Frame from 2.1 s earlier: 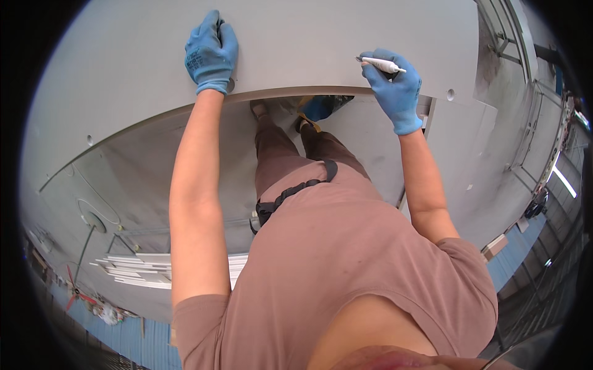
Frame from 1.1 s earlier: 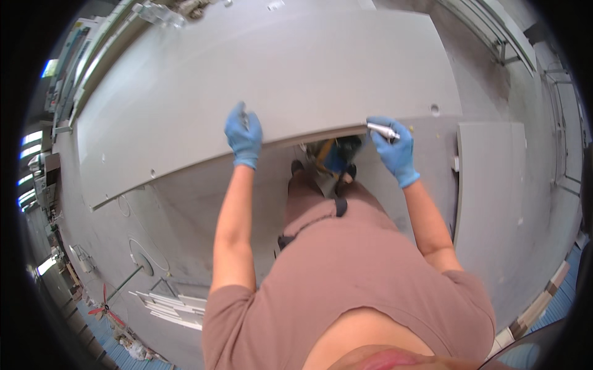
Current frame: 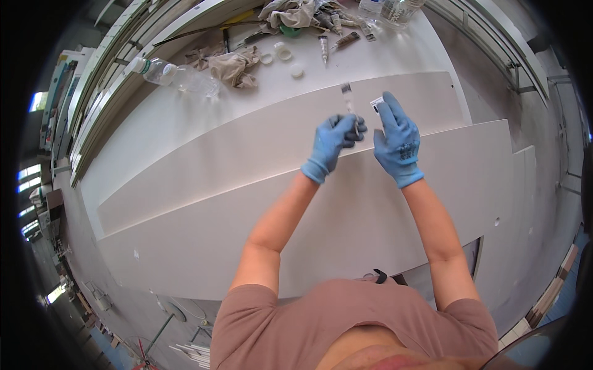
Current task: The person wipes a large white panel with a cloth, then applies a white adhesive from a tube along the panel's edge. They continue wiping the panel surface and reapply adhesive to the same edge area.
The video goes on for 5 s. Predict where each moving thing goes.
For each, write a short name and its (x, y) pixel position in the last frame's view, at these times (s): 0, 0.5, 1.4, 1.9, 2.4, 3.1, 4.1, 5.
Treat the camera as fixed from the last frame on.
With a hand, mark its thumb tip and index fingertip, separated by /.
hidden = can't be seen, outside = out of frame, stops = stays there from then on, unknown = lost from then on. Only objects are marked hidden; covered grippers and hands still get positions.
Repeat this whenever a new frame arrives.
white adhesive tube: (350, 104) (307, 38) (308, 43) (308, 43) hidden hidden hidden hidden
small dark scraper: hidden (401, 138) (400, 142) (400, 143) (419, 141) hidden hidden hidden
small white cloth: (293, 12) (293, 12) (299, 8) (290, 5) (360, 24) (496, 229) (451, 245) (454, 245)
left hand: (353, 115)/(358, 122) (308, 44)/(302, 50) (299, 17)/(286, 9) outside (330, 18)/(334, 11) (356, 200)/(354, 190) (347, 210)/(343, 198) (348, 207)/(342, 197)
right hand: (377, 128)/(380, 106) (393, 133)/(392, 125) (393, 137)/(392, 130) (391, 137)/(392, 130) (411, 130)/(419, 118) (504, 239)/(507, 233) (426, 246)/(427, 243) (431, 242)/(433, 240)

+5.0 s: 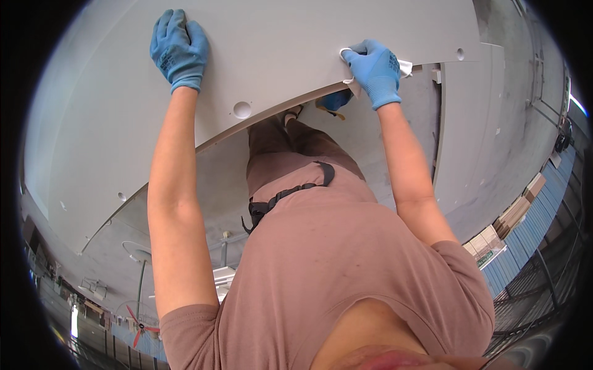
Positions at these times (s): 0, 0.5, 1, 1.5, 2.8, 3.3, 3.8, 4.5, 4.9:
small dark scraper: hidden hidden hidden hidden hidden (369, 53) (358, 47) stops
small white cloth: (389, 68) (389, 68) (386, 68) (388, 66) (287, 120) (286, 79) (279, 78) (298, 89) (278, 90)
left hand: (193, 23)/(184, 14) (198, 20)/(187, 13) (190, 27)/(180, 15) (189, 26)/(181, 15) (291, 87)/(291, 91) (295, 64)/(289, 63) (292, 69)/(289, 68) (305, 66)/(310, 59) (289, 64)/(298, 55)
right hand: (342, 54)/(349, 57) (343, 57)/(351, 58) (339, 60)/(346, 61) (339, 53)/(350, 55) (301, 94)/(307, 93) (363, 45)/(365, 44) (355, 42)/(355, 46) stops

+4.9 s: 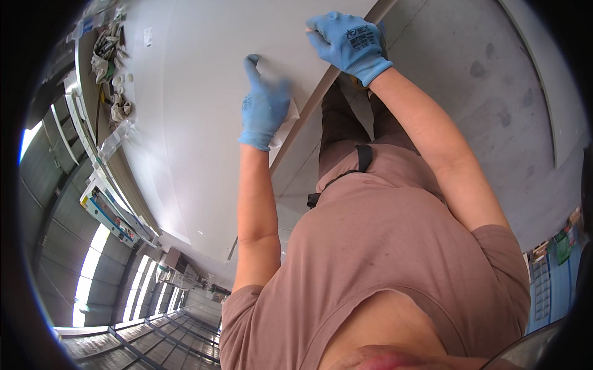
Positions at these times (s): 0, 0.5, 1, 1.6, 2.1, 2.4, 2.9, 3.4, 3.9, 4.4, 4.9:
small dark scraper: (315, 32) (314, 33) hidden hidden hidden hidden hidden hidden hidden hidden (328, 38)
small white cloth: (288, 113) (288, 109) (286, 94) (287, 89) (280, 92) (283, 92) (285, 90) (283, 88) (282, 84) (289, 115) (181, 67)
left hand: (282, 88)/(283, 76) (277, 86)/(254, 60) (281, 72)/(247, 42) (285, 71)/(260, 33) (284, 70)/(262, 27) (285, 74)/(259, 33) (286, 73)/(255, 34) (281, 75)/(259, 29) (282, 70)/(262, 26) (285, 101)/(274, 64) (144, 64)/(146, 55)
right hand: (310, 31)/(314, 28) (310, 32)/(314, 29) (308, 33)/(316, 33) (308, 32)/(315, 32) (308, 31)/(314, 31) (315, 34)/(317, 31) (309, 34)/(317, 30) (318, 35)/(315, 29) (314, 37)/(315, 30) (317, 36)/(317, 30) (322, 31)/(322, 27)

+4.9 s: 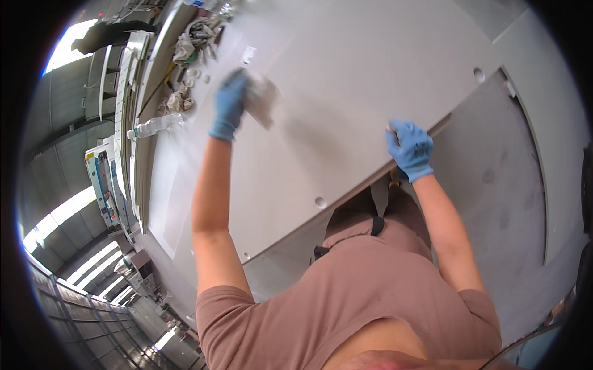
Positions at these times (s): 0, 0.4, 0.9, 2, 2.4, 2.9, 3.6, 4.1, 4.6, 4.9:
small dark scraper: (394, 135) (397, 134) (399, 126) hidden hidden hidden hidden (302, 234) (260, 207) (221, 141)
small white cloth: (261, 99) (216, 45) stops
left hand: (243, 78)/(245, 71) (206, 80)/(189, 86) (284, 193)/(261, 187) (357, 286)/(359, 285) (371, 282)/(377, 280) (350, 288)/(353, 286) (253, 270)/(240, 270) (224, 206)/(208, 201) (225, 190)/(212, 186) (223, 185)/(210, 187)
right hand: (391, 128)/(393, 124) (394, 129)/(396, 127) (393, 122)/(396, 120) (346, 218)/(349, 217) (345, 217)/(348, 211) (339, 223)/(342, 216) (351, 246)/(357, 242) (295, 236)/(301, 232) (255, 208)/(254, 205) (217, 145)/(216, 143)

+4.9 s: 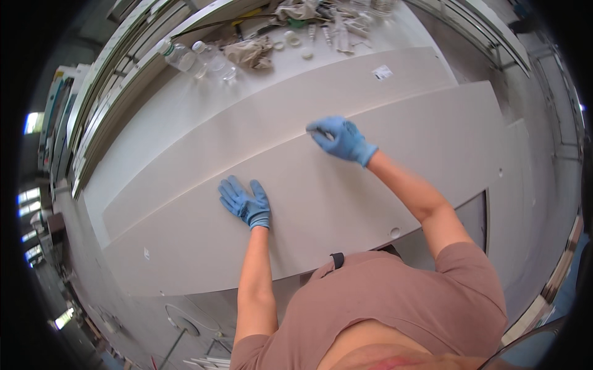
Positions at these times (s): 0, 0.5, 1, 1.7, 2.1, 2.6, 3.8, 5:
large beige rag: (250, 53) (243, 56) (274, 61) (277, 248) (284, 260) (296, 265) (285, 261) (334, 172)
left hand: (254, 182)/(231, 177) (257, 187)/(233, 182) (258, 182)/(234, 178) (259, 256)/(271, 241) (261, 266)/(278, 247) (273, 272)/(292, 257) (248, 274)/(270, 256) (226, 240)/(210, 236)
right hand: (314, 134)/(311, 130) (250, 59)/(256, 44) (285, 66)/(291, 57) (286, 260)/(292, 236) (288, 273)/(281, 256) (304, 260)/(292, 253) (293, 271)/(288, 250) (324, 190)/(326, 173)

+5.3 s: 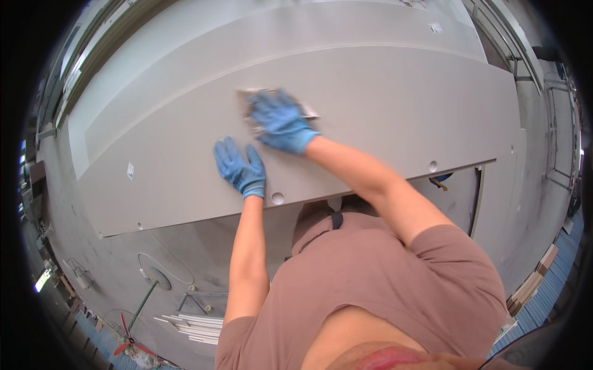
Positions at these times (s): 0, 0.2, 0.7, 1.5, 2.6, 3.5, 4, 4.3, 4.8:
large beige rag: (269, 109) (251, 87) (260, 75) (346, 59) (341, 56) (358, 71) (350, 79) (350, 82) (361, 52)
clear plastic bottle with white cap: outside outside outside outside outside (346, 112) (345, 115) (339, 118) (234, 39)
left hand: (249, 147)/(228, 140) (249, 150)/(228, 141) (249, 152)/(228, 142) (249, 152)/(228, 143) outside (347, 95)/(344, 121) (347, 98)/(343, 125) (347, 115)/(334, 120) (243, 50)/(241, 38)
right hand: (260, 131)/(254, 111) (245, 100)/(239, 88) (254, 93)/(247, 77) (336, 73)/(333, 54) (330, 66)/(330, 52) (378, 66)/(360, 62) (370, 68)/(348, 66) (369, 71)/(345, 69) (344, 53)/(352, 37)

